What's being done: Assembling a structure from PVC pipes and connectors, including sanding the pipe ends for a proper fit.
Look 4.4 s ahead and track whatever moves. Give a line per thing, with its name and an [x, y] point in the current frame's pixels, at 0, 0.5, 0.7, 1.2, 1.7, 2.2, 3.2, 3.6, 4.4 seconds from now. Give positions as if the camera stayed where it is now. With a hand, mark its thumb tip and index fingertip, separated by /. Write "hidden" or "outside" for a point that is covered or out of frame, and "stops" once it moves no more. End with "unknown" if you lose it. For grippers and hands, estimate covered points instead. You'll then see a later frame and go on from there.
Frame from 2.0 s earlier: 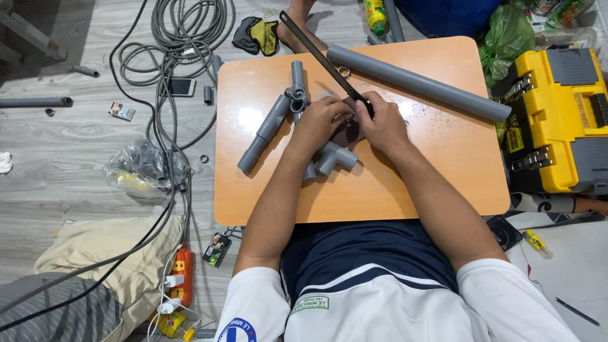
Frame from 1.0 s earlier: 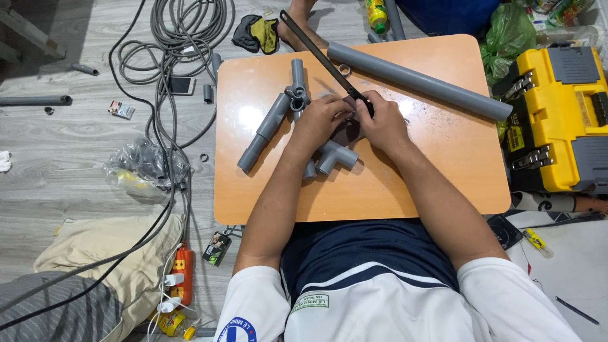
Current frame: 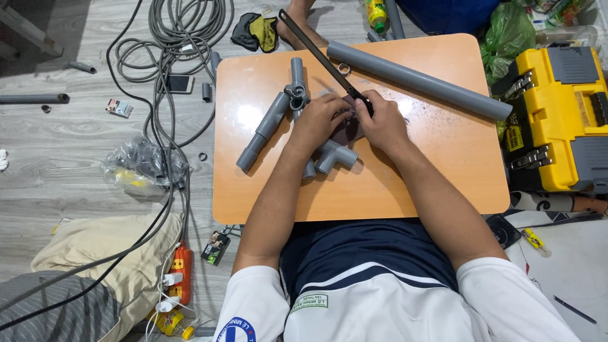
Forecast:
small hacksaw with black handle: [330, 66] [330, 67] [329, 67] [330, 67] [330, 67] [328, 63] [324, 70] [324, 80] [324, 81]
short grey PVC ring: [347, 112] [347, 112] [347, 112] [347, 111] [345, 106] [337, 98] [327, 95] stops
jointed grey PVC pipe assembly: [282, 103] [282, 103] [282, 103] [282, 103] [277, 102] [273, 101] [264, 103] stops
left hand: [344, 114]/[349, 108] [345, 113]/[349, 107] [345, 112]/[348, 107] [346, 113]/[349, 107] [341, 109]/[345, 104] [340, 102]/[342, 94] [323, 94]/[324, 89] [322, 95]/[325, 90] [318, 94]/[322, 88]

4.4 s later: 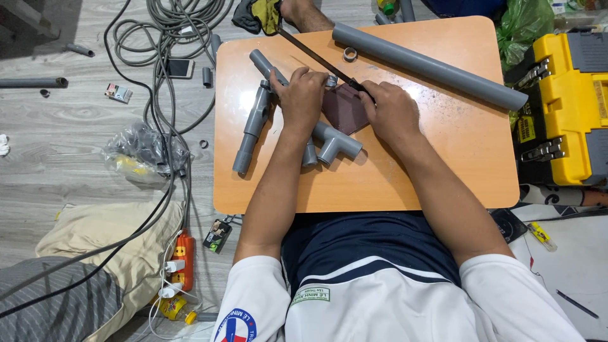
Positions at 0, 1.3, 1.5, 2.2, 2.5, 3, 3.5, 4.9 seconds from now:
right hand: [364, 93]/[364, 85] [364, 97]/[362, 90] [363, 97]/[361, 91] [359, 100]/[358, 92] [354, 104]/[356, 101] [355, 105]/[356, 100] [355, 106]/[360, 109] [355, 106]/[358, 109]

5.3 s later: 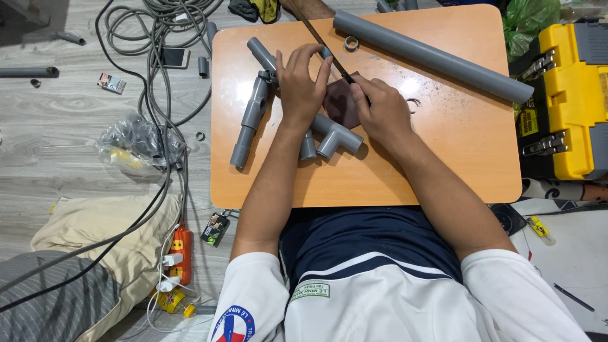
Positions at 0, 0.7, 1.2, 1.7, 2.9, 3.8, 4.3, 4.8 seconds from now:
small hacksaw with black handle: [332, 57] [329, 56] [327, 55] [322, 57] [319, 52] [330, 48] stops
left hand: [329, 60]/[322, 49] [316, 55]/[315, 37] [315, 54]/[319, 35] [316, 56]/[321, 37] [315, 58]/[316, 41] [328, 61]/[318, 47] [325, 61]/[312, 35] [325, 61]/[319, 40]

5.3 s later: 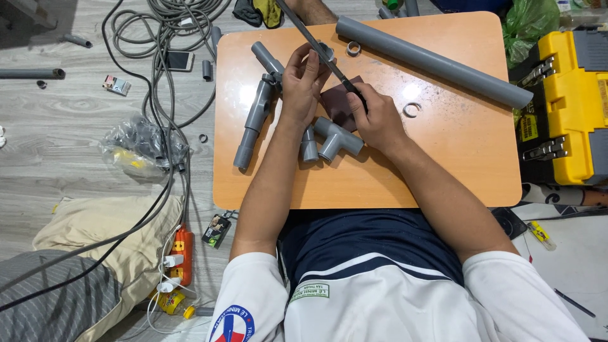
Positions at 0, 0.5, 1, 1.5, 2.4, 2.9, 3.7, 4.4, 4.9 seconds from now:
small hacksaw with black handle: [325, 58] [318, 59] [313, 61] [313, 59] [313, 59] [323, 58] stops

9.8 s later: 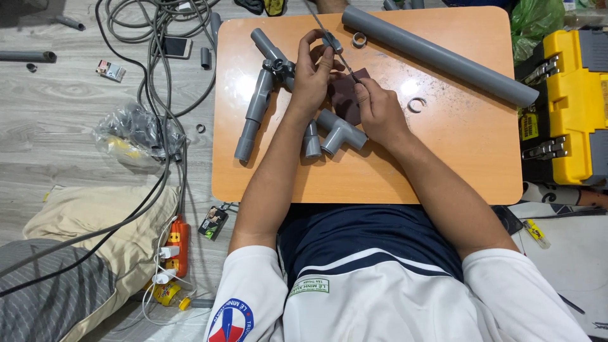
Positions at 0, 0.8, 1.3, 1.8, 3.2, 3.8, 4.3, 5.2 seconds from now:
small hacksaw with black handle: [337, 51] [327, 42] [329, 45] [330, 47] [338, 42] [338, 42] [338, 42] [337, 53]

